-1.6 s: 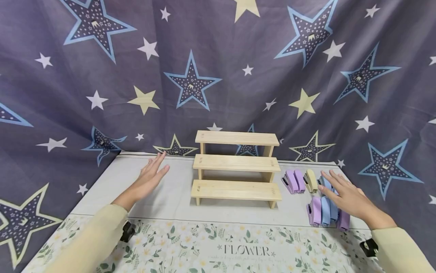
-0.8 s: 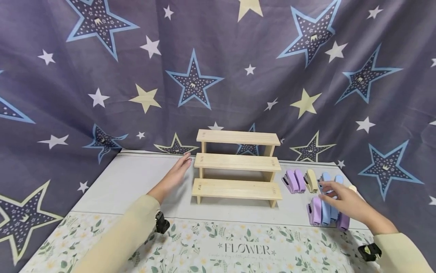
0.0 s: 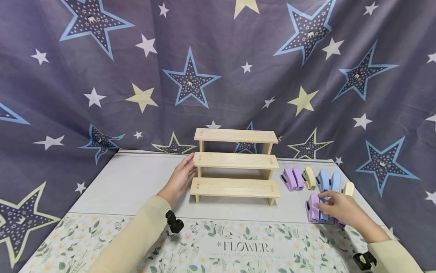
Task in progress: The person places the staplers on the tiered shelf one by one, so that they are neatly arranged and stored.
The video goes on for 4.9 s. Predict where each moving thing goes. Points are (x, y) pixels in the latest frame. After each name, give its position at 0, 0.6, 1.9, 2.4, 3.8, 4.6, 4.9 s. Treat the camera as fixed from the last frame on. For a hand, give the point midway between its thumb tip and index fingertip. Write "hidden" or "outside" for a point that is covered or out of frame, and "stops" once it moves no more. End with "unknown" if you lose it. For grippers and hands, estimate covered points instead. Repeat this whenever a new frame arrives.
purple stapler: (313, 208) (311, 206) (283, 165) (248, 142) (221, 127) stops
right hand: (311, 200) (306, 212) (278, 167) (244, 146) (216, 130) (218, 125) (227, 127)

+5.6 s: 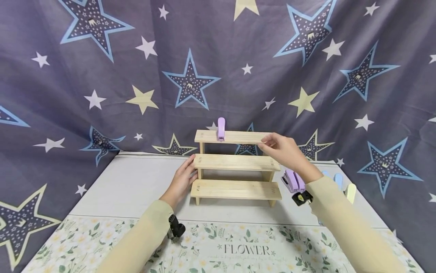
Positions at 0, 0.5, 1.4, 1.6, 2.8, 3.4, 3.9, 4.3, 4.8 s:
blue stapler: (322, 209) (322, 209) (322, 210) (321, 210) (312, 179) (275, 150) (252, 131) (246, 126) (241, 128)
right hand: (255, 144) (290, 173) (319, 207) (316, 214) (307, 183) (270, 156) (247, 138) (241, 130) (236, 132)

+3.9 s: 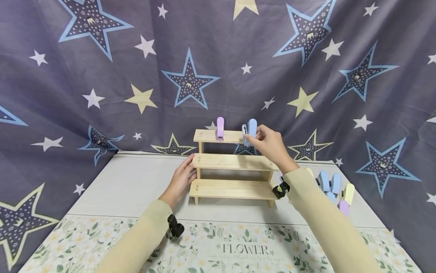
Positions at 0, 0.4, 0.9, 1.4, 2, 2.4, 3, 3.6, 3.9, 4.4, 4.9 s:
blue stapler: (251, 131) (245, 125) (240, 128) stops
right hand: (246, 137) (240, 130) (235, 132) (234, 134) (235, 131) (252, 133) (284, 155) (321, 183) (337, 196) (338, 216) (339, 218)

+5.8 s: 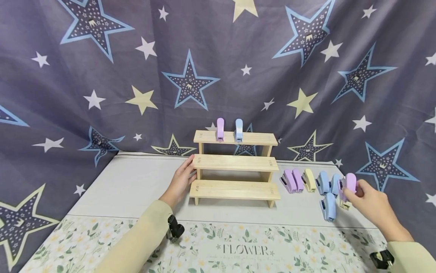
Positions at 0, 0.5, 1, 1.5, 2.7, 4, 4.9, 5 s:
purple stapler: (349, 187) (313, 162) (280, 140) (262, 128) (259, 130) stops
right hand: (344, 191) (309, 168) (275, 145) (258, 132) (254, 134) (292, 159) (327, 197) (327, 201)

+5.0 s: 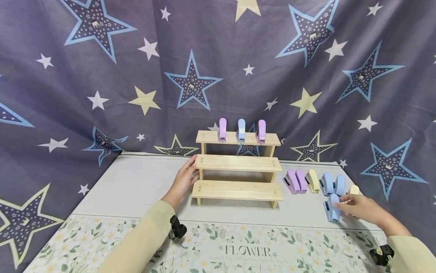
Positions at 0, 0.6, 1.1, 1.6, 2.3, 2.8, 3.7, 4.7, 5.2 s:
blue stapler: (333, 208) (333, 208) (331, 205) (319, 189) (270, 167) (232, 160) (210, 155) stops
right hand: (331, 202) (330, 210) (328, 207) (316, 192) (268, 171) (230, 163) (206, 158) (207, 157) (232, 161)

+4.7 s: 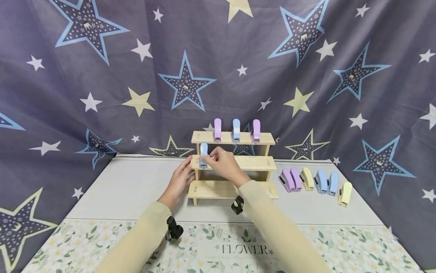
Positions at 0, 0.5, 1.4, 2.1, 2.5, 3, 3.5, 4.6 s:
purple stapler: (287, 180) (287, 180) (287, 180) (285, 179) (284, 180) (284, 181) (284, 180) (284, 162)
right hand: (203, 158) (227, 160) (277, 161) (284, 176) (283, 180) (282, 182) (284, 180) (283, 164)

